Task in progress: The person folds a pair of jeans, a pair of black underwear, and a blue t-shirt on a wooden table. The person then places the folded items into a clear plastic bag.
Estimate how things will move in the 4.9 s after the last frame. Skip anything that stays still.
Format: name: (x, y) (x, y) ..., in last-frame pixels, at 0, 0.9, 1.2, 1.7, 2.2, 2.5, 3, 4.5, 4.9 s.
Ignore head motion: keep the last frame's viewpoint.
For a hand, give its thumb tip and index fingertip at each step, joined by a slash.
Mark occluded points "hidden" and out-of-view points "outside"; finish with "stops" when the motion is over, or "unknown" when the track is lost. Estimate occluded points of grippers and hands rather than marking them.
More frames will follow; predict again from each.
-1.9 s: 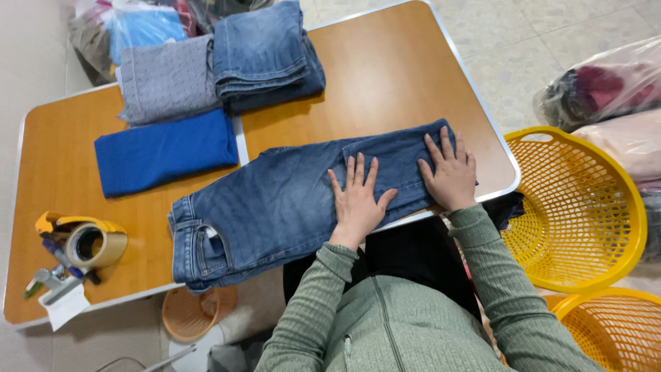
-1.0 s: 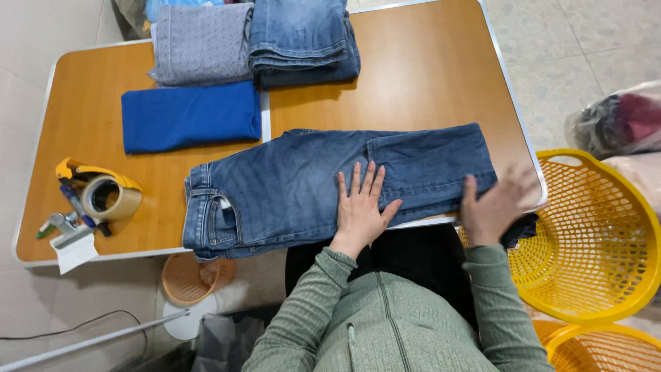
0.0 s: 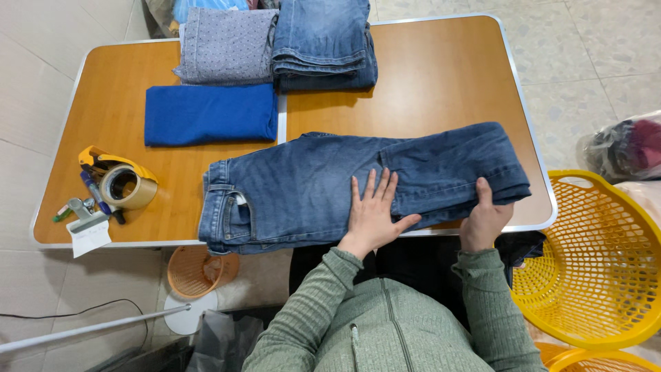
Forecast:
blue jeans: (356, 188) (345, 191) (347, 187) (387, 186) (398, 183) (389, 188) (384, 191) (415, 187) (412, 187)
left hand: (417, 218)/(391, 173) (347, 177)/(339, 165) (363, 177)/(353, 149) (388, 199)/(373, 169) (356, 203)/(346, 182) (248, 236)/(209, 253) (257, 233)/(230, 236) (391, 240)/(398, 210) (392, 191)/(390, 157)
right hand: (481, 181)/(499, 169) (365, 209)/(348, 181) (375, 213)/(375, 173) (526, 176)/(563, 165) (408, 220)/(416, 186) (392, 223)/(398, 189) (381, 228)/(388, 191) (404, 208)/(410, 176) (393, 214)/(394, 190)

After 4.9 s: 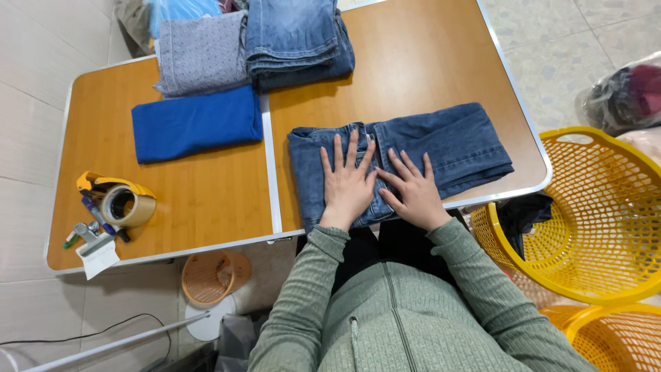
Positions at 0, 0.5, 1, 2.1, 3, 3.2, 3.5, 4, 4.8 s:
blue jeans: (395, 163) (392, 166) (396, 161) (334, 177) (331, 183) (333, 182) (326, 185) (329, 167) (323, 170)
left hand: (375, 170)/(368, 137) (375, 171)/(359, 138) (379, 170)/(361, 136) (281, 167)/(277, 160) (314, 164)/(296, 144) (317, 156)/(306, 130) (329, 154)/(339, 129) (327, 159)/(300, 139) (311, 224)/(294, 230)
right hand: (380, 192)/(378, 168) (434, 150)/(447, 130) (483, 141)/(501, 138) (303, 233)/(298, 209) (352, 204)/(375, 162) (347, 221)/(370, 178) (335, 247)/(331, 207) (363, 196)/(379, 187) (371, 194)/(379, 195)

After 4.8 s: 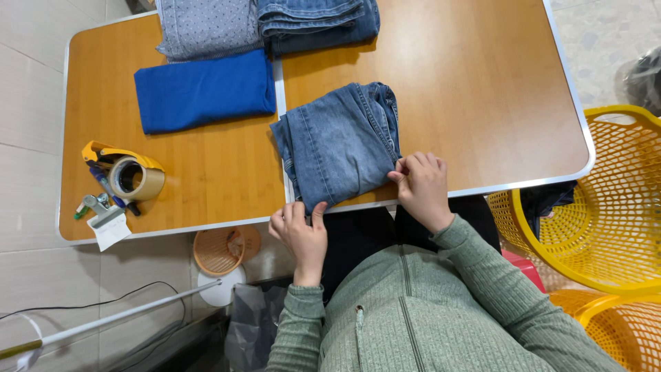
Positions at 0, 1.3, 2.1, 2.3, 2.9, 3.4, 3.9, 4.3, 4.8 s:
left hand: (325, 202)/(307, 207) (324, 212)/(307, 208) (312, 210)/(300, 207) (295, 205)/(279, 203) (340, 133)/(315, 108) (297, 130)/(265, 122) (296, 130)/(268, 118) (297, 133)/(270, 121) (291, 130)/(269, 121)
right hand: (390, 173)/(400, 174) (392, 177)/(404, 173) (409, 183)/(415, 176) (410, 183)/(416, 176) (352, 123)/(379, 88) (359, 122)/(369, 102) stops

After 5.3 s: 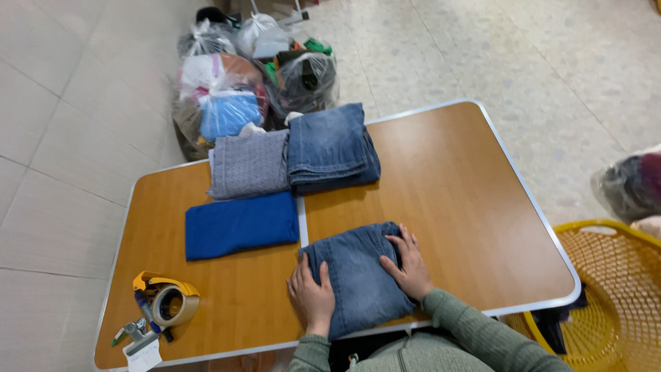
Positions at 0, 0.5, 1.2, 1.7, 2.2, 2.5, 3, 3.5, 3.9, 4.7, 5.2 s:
blue jeans: (356, 279) (357, 273) (361, 280) (358, 253) (315, 148) (320, 143) (321, 147) (324, 152) (323, 153) (320, 154) (316, 137)
left hand: (324, 265)/(305, 256) (329, 267)/(302, 262) (341, 276)/(310, 269) (329, 247)/(307, 239) (278, 142)/(258, 137) (290, 123)/(274, 123) (310, 127)/(297, 112) (314, 132)/(301, 117) stops
right hand: (383, 259)/(390, 237) (385, 263)/(412, 234) (387, 276)/(405, 252) (388, 250)/(399, 225) (341, 144)/(352, 120) (336, 127)/(346, 104) (311, 127)/(313, 106) (317, 133)/(317, 114) (316, 135)/(317, 116) (318, 135)/(320, 116) (331, 158)/(335, 137)

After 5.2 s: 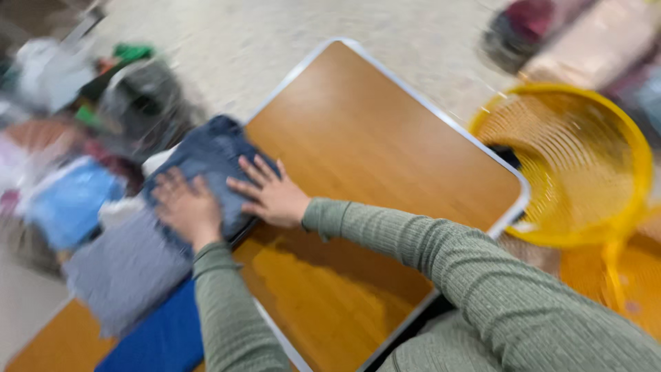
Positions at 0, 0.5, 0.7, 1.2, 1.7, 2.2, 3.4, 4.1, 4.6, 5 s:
blue jeans: (212, 176) (280, 264) stops
bunch of black underwear: (503, 156) (503, 156) (503, 156) (503, 156) (503, 156) (523, 190) (658, 117) (393, 205) (411, 232) (414, 211)
left hand: (199, 179)/(171, 170) (327, 212)/(311, 195) (408, 224)/(399, 200) (601, 252)/(624, 234) (578, 227)/(584, 206) (581, 224)/(582, 201) (596, 241)/(614, 218) (427, 232)/(418, 218) (386, 304)/(382, 290) (343, 338)/(341, 328)
right hand: (244, 208)/(231, 179) (373, 245)/(371, 211) (413, 228)/(421, 194) (580, 208)/(587, 201) (521, 213)/(526, 205) (535, 197)/(528, 171) outside (433, 247)/(438, 228) (446, 246)/(449, 217) (429, 249)/(412, 232)

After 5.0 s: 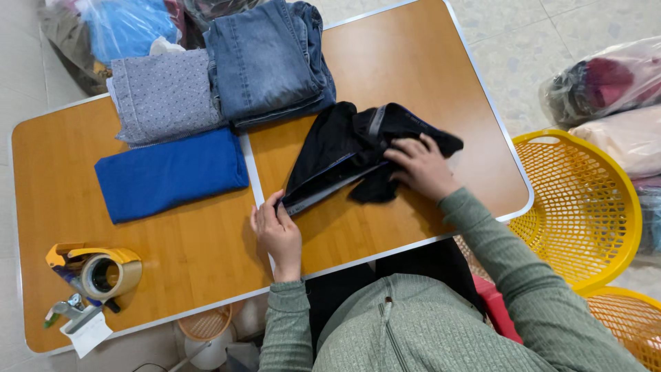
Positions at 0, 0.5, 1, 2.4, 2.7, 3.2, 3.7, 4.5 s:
bunch of black underwear: (398, 145) (403, 103) (424, 87) stops
black briefs with blue waistband: (325, 160) (292, 187) (306, 181) (350, 206) (358, 206) (358, 209) (366, 214) (353, 212)
left hand: (281, 204)/(283, 195) (234, 243)/(235, 226) (317, 221)/(295, 199) (289, 208)/(284, 200) (314, 191)/(310, 176) (316, 199)/(310, 181) (320, 200)/(308, 201) (294, 194)/(274, 197)
right hand: (393, 177)/(387, 153) (423, 111)/(408, 98) (394, 121)/(385, 109) (409, 161)/(407, 145) (404, 159)/(397, 142) (407, 160)/(412, 153) (412, 170)/(419, 158) (403, 169)/(408, 153)

